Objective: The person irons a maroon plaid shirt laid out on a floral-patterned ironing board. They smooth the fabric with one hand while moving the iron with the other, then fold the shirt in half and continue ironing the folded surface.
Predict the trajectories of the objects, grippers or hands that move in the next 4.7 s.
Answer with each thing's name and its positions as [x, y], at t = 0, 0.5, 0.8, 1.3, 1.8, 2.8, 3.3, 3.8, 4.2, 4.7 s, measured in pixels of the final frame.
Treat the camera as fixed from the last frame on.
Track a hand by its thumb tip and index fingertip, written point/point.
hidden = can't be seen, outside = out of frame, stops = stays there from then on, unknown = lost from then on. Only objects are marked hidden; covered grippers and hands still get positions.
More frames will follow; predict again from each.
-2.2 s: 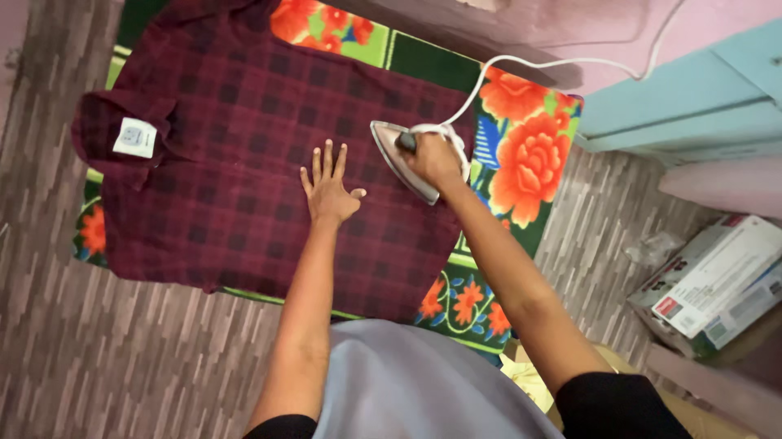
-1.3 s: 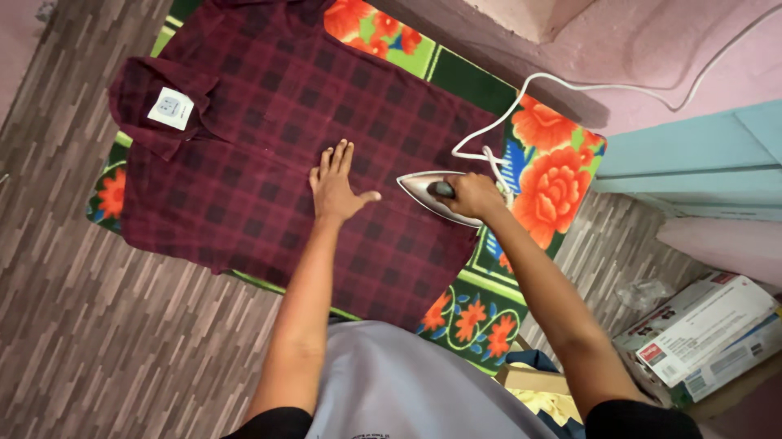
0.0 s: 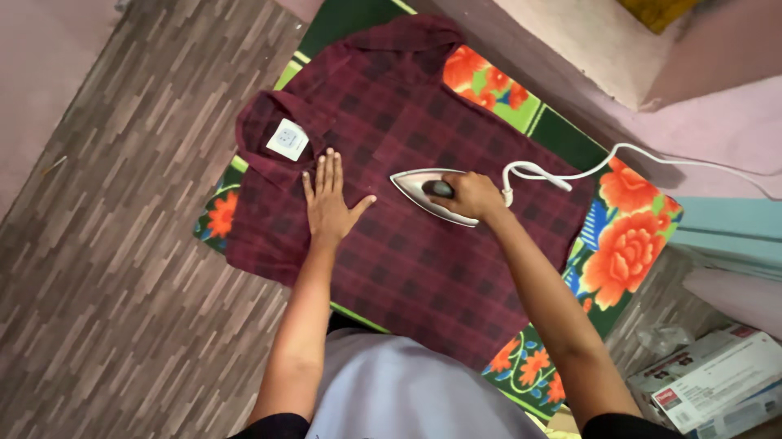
silver and black electric iron: [437, 195] [394, 154] [363, 130] [349, 92] [391, 163] [388, 174] [369, 183] [358, 209] [356, 208] [351, 202]
left hand: [375, 197]/[334, 152] [365, 193]/[336, 154] [364, 192]/[337, 158] [361, 191]/[334, 161] [359, 187]/[327, 159] [330, 171]/[316, 143] [322, 187]/[296, 158] [302, 180]/[284, 149] [303, 173]/[285, 140] [295, 200]/[263, 165]
right hand: [431, 200]/[444, 191] [384, 155]/[398, 145] [353, 125]/[369, 115] [334, 74]/[354, 68] [381, 161]/[399, 154] [381, 172]/[394, 163] [359, 185]/[374, 176] [350, 203]/[367, 196] [347, 200]/[364, 194] [339, 191]/[359, 186]

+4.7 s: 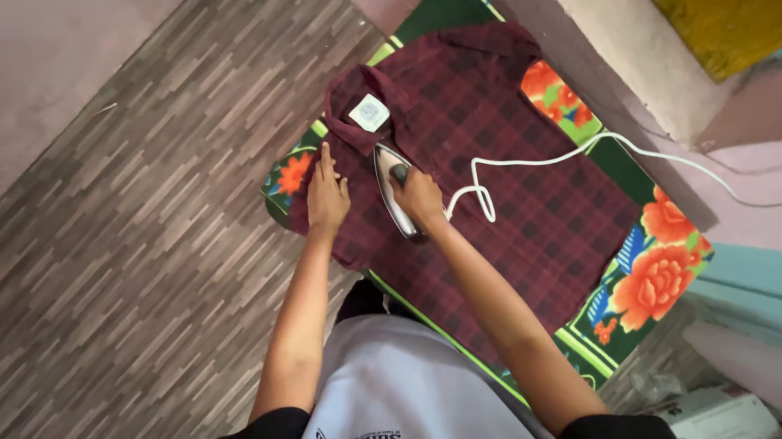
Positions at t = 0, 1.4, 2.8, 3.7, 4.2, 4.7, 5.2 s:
silver and black electric iron: [398, 190] [453, 280] [652, 324] [637, 335] [617, 337] [620, 359] [611, 349]
left hand: [346, 178]/[324, 139] [374, 256]/[359, 226] [499, 319]/[520, 284] [499, 319]/[520, 286] [558, 343]/[571, 321] [612, 379]/[638, 359] [598, 366]/[629, 351]
right hand: [390, 178]/[408, 176] [449, 265]/[465, 267] [659, 340]/[667, 339] [636, 349]/[640, 344] [638, 326]/[637, 331] [664, 350]/[629, 348] [657, 343]/[621, 346]

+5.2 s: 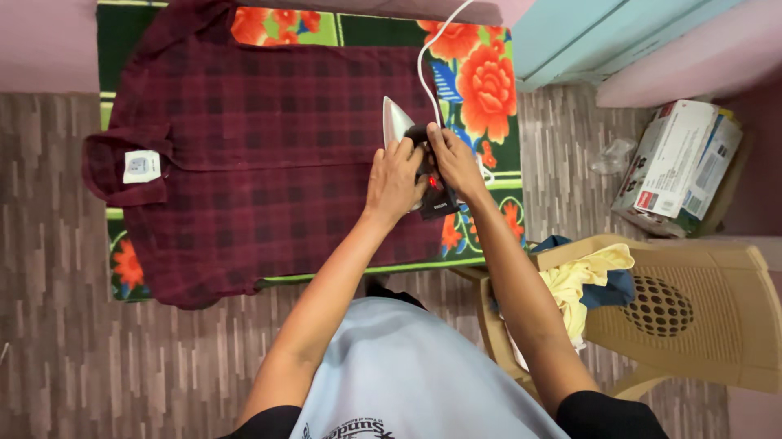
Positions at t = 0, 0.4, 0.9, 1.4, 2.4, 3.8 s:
silver and black electric iron: [418, 159] [406, 158] [401, 150] [401, 148] [432, 141] [518, 159]
left hand: [426, 180]/[425, 148] [417, 183]/[414, 154] [415, 175]/[409, 153] [411, 176]/[411, 147] [435, 170]/[439, 137] [410, 207]/[402, 174]
right hand: [431, 123]/[430, 150] [424, 128]/[426, 155] [421, 122]/[418, 148] [421, 122]/[419, 149] [457, 119]/[446, 143] [555, 162]/[540, 161]

